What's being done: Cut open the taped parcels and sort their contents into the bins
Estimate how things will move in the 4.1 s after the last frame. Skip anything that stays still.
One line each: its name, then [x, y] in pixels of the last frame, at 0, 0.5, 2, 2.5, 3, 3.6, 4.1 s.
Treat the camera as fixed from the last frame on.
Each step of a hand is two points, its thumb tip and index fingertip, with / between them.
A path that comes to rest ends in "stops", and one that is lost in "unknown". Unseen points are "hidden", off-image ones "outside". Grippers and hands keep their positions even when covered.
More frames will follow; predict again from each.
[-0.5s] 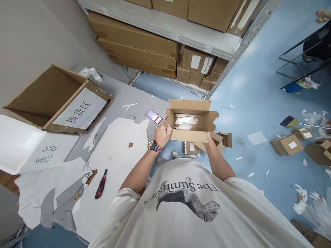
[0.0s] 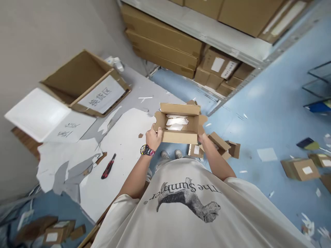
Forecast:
small cardboard box: [179, 124] [130, 136] [131, 137] [130, 143] [125, 138] [126, 139] [131, 139]
left hand: [159, 128]/[157, 124] [113, 150]/[114, 146] [116, 154]/[113, 147] [106, 149]/[120, 149] [117, 149]/[118, 144] [127, 150]/[112, 146] [127, 157]/[119, 150]

